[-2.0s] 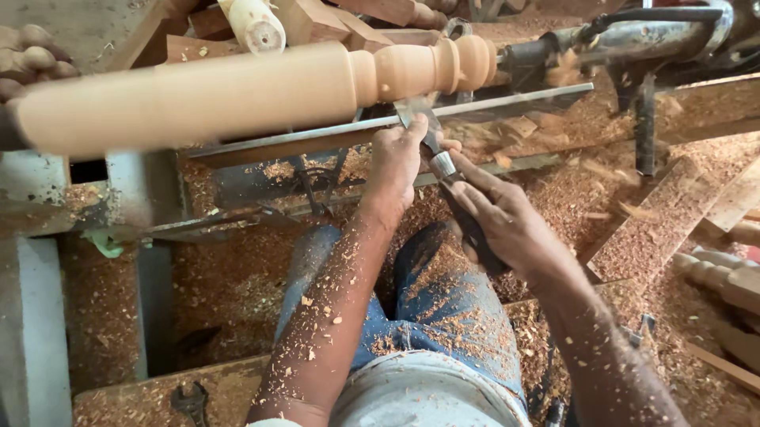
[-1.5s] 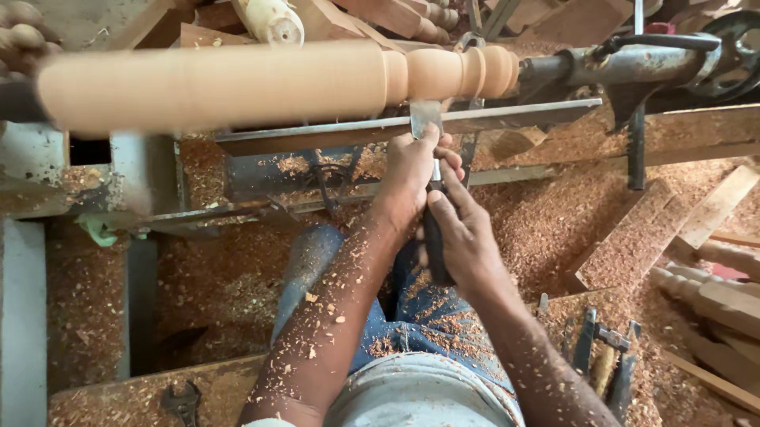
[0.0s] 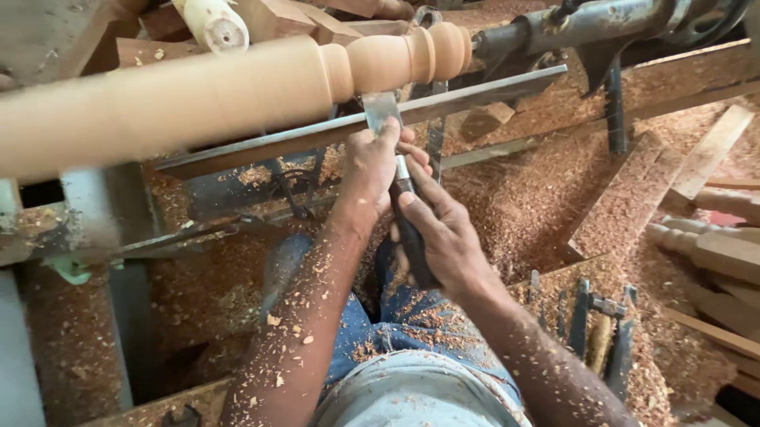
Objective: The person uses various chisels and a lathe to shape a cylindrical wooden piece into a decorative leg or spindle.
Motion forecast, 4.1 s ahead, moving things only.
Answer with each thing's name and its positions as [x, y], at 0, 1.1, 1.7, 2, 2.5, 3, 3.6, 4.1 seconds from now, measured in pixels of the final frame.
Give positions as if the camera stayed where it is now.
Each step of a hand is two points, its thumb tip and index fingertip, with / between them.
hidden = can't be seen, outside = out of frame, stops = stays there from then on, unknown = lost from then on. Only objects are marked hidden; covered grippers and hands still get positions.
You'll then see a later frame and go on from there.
wide flat chisel with black handle: [404, 186] [457, 169] [442, 174] [406, 188] [401, 189] [391, 195] [397, 194] [390, 195]
left hand: [392, 119]/[410, 135] [425, 110]/[440, 125] [417, 115]/[433, 130] [388, 125]/[403, 137] [384, 124]/[397, 129] [376, 129]/[386, 136] [380, 127]/[392, 136] [375, 131]/[386, 138]
right hand: [405, 198]/[408, 156] [475, 174]/[453, 143] [452, 185]/[439, 146] [414, 202]/[411, 160] [402, 204]/[398, 161] [387, 214]/[391, 169] [401, 211]/[398, 169] [386, 210]/[389, 166]

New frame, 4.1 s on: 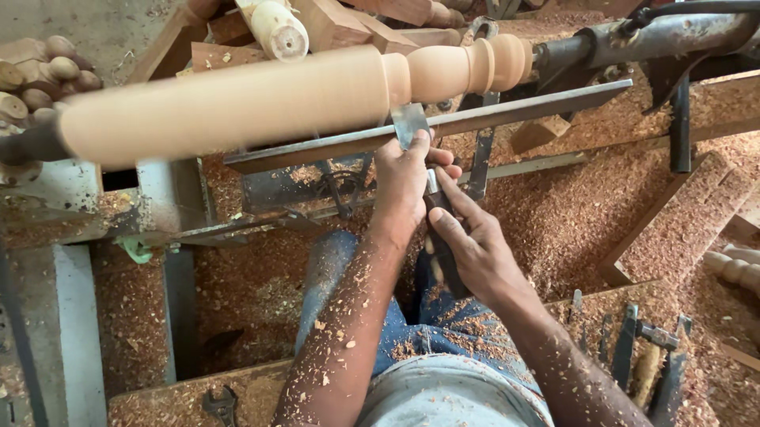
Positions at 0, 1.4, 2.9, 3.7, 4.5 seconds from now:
wide flat chisel with black handle: [435, 196] [464, 130] [530, 159] [551, 117] [547, 128]
left hand: [422, 132]/[432, 139] [400, 121]/[415, 127] [476, 106]/[487, 123] [487, 94]/[495, 110] [485, 101]/[494, 115]
right hand: [433, 210]/[437, 167] [481, 145]/[458, 112] [536, 175]/[534, 135] [569, 128]/[544, 100] [565, 142]/[548, 111]

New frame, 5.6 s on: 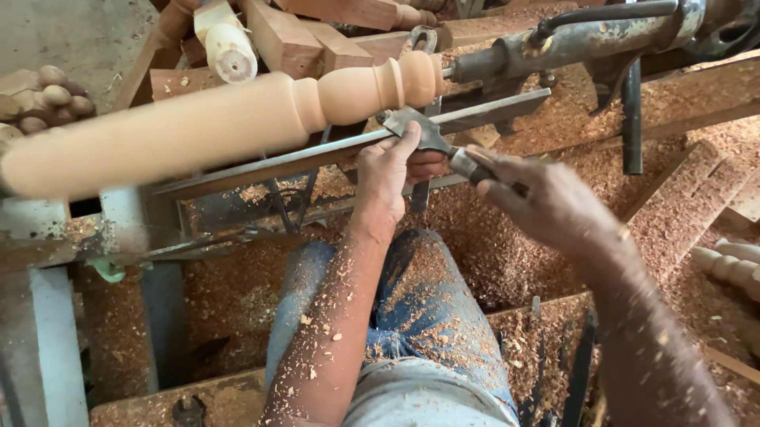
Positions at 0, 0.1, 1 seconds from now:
wide flat chisel with black handle: [473, 170] [485, 155] [402, 201]
left hand: [414, 126]/[428, 140] [422, 125]/[436, 138] [419, 133]/[431, 158]
right hand: [481, 191]/[480, 155] [497, 179]/[489, 140] [402, 198]/[383, 213]

